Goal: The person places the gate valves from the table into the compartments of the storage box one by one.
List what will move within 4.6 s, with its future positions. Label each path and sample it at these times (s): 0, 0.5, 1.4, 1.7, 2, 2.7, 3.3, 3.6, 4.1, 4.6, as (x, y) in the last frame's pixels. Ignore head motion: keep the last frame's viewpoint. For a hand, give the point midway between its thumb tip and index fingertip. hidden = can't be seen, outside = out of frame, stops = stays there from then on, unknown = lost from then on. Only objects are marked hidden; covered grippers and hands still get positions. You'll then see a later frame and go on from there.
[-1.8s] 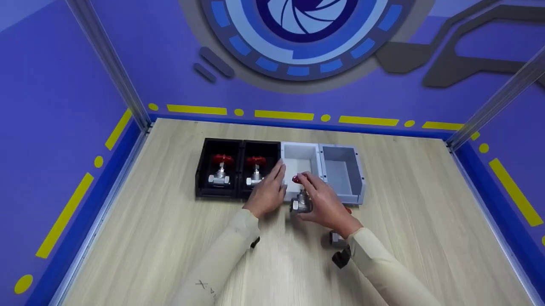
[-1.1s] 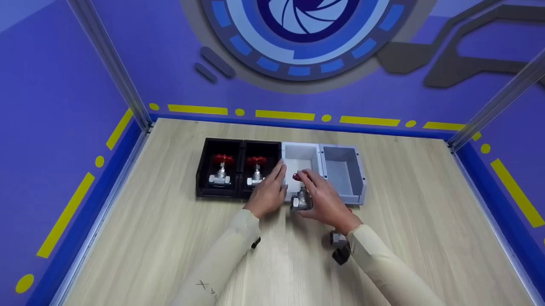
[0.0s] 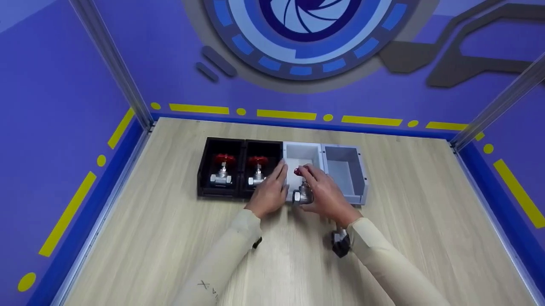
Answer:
silver gate valve with red handwheel: (304, 187) (304, 185) (302, 181) (302, 179) (302, 177) stops
right hand: (302, 190) (303, 187) (299, 182) (300, 181) (300, 179) (299, 177) stops

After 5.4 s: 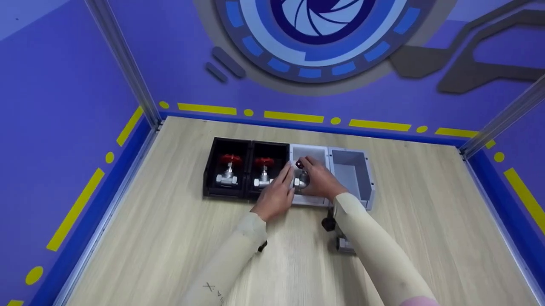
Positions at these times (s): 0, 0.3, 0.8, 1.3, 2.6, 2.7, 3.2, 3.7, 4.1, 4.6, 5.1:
right hand: (301, 178) (300, 178) (299, 179) (299, 178) (301, 176) (301, 176) (301, 177) (302, 175) (311, 179) (318, 179) (325, 177)

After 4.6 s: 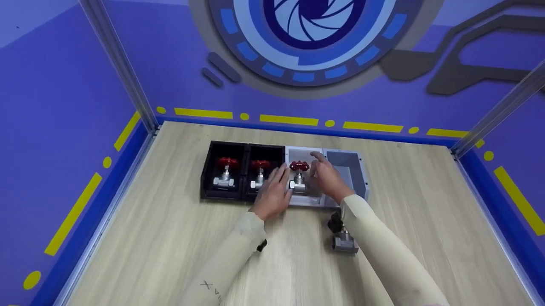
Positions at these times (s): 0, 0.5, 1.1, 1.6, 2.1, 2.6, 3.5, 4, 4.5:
left hand: (294, 181) (296, 181) (302, 181) (306, 181) (311, 181) (317, 182) (323, 185) (325, 186) (328, 186)
right hand: (313, 180) (320, 178) (326, 176) (331, 179) (334, 180) (337, 184) (339, 198) (345, 204) (343, 219)

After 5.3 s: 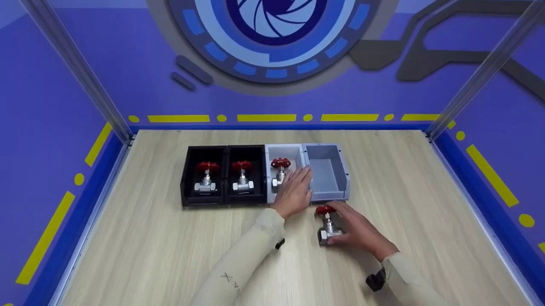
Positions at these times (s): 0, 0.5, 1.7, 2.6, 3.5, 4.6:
silver gate valve with red handwheel: (329, 226) (328, 227) (329, 227) (328, 226) (329, 221) (332, 202)
right hand: (329, 224) (329, 226) (334, 228) (337, 227) (336, 222) (337, 205)

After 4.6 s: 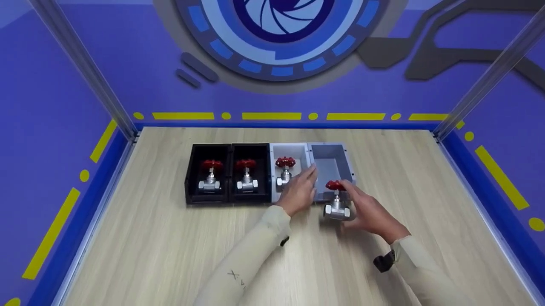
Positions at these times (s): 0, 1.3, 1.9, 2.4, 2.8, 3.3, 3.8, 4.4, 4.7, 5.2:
silver gate valve with red handwheel: (337, 202) (336, 185) (333, 182) (332, 177) (329, 176) (328, 173) stops
right hand: (343, 206) (341, 190) (339, 185) (335, 181) (333, 179) (333, 175) stops

